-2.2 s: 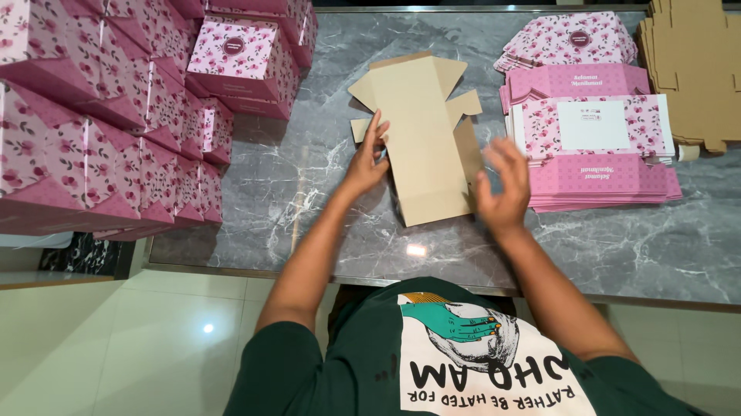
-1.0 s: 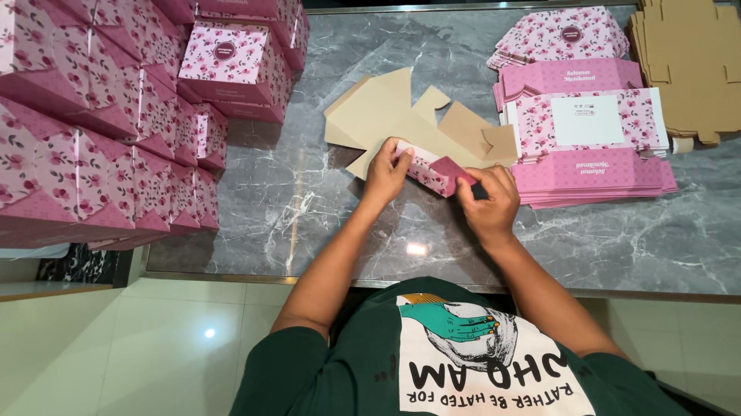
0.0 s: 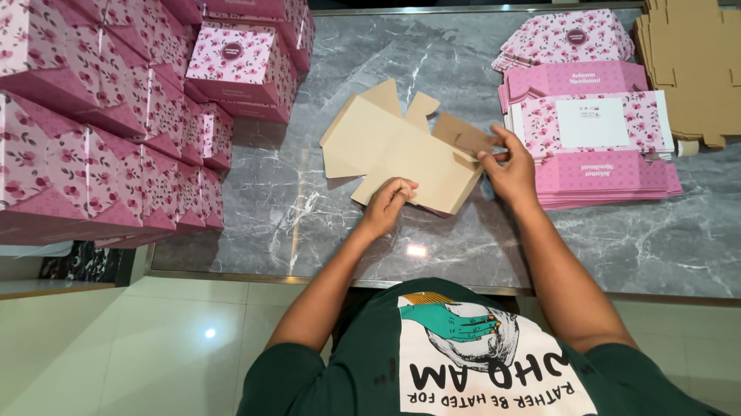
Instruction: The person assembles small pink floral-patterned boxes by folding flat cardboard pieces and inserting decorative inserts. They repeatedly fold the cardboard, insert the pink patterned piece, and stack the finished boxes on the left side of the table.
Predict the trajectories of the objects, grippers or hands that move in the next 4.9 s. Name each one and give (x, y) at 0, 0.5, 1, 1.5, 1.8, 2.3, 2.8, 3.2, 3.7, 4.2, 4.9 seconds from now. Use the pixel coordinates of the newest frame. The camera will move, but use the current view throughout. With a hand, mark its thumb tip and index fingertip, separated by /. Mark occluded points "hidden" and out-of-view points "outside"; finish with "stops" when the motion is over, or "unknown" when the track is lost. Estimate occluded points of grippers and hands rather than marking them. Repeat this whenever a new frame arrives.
pink floral cardboard box: (408, 153) (393, 158) (399, 154) (404, 144) (403, 136) (428, 107) (433, 130) (437, 130) (440, 131) (441, 98) (446, 142)
left hand: (405, 190)/(409, 193) (419, 163)/(419, 158) (414, 152)/(426, 152) (424, 151)/(438, 151) (439, 153)/(450, 152) (415, 170)/(423, 163) (411, 163)/(417, 149) (424, 168)/(427, 141) (434, 176)/(441, 142) (431, 170)/(439, 151) (389, 147)/(407, 136)
right hand: (482, 156)/(494, 129) (479, 170)/(469, 156) (496, 176)/(496, 172) (474, 184)/(470, 182) (461, 182)/(458, 174) (483, 159)/(490, 151) (474, 155)/(476, 144) (455, 154)/(461, 146) (450, 165)/(451, 159) (444, 171)/(445, 148) (441, 188)/(459, 152)

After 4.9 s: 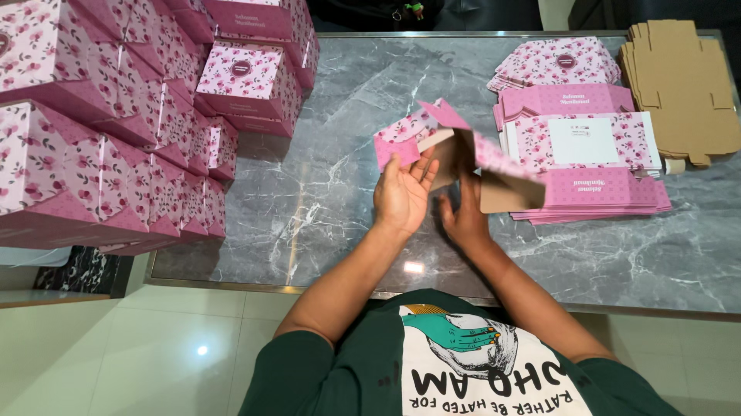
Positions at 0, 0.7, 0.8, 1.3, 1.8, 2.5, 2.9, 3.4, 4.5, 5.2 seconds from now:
pink floral cardboard box: (449, 150) (438, 153) (438, 153) (442, 143) (452, 147) (452, 146) (474, 125) (407, 182) (414, 167) (422, 171)
left hand: (393, 154)/(411, 144) (404, 162)/(420, 153) (405, 162)/(419, 153) (422, 168)/(434, 156) (415, 161)/(432, 149) (431, 172)/(447, 156) (412, 220)/(419, 214) (379, 190)/(362, 143) (374, 168)/(379, 159) (385, 181)/(383, 160)
right hand: (443, 195)/(461, 160) (485, 156)/(468, 157) (471, 160)/(465, 162) (479, 158)/(482, 162) (485, 158)/(491, 160) (477, 159)/(483, 159) (457, 172)/(455, 158) (447, 193)/(445, 175) (443, 177)/(451, 154) (449, 185)/(463, 153)

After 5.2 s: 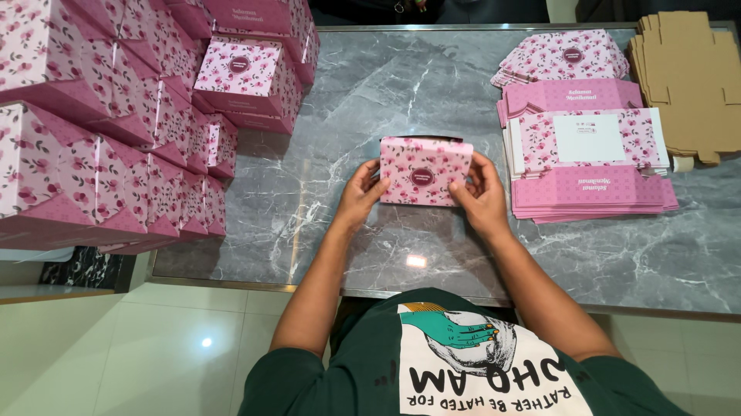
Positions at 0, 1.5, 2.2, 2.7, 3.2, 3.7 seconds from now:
pink floral cardboard box: (424, 171) (413, 164) (418, 166) (403, 180) (368, 97) outside
left hand: (387, 181)/(385, 160) (380, 170)/(374, 135) (388, 175)/(376, 139) (369, 163)/(370, 146) (315, 116)/(305, 89) outside
right hand: (451, 185)/(466, 153) (445, 184)/(450, 157) (449, 181)/(453, 153) (433, 186)/(448, 147) (406, 117)/(411, 97) outside

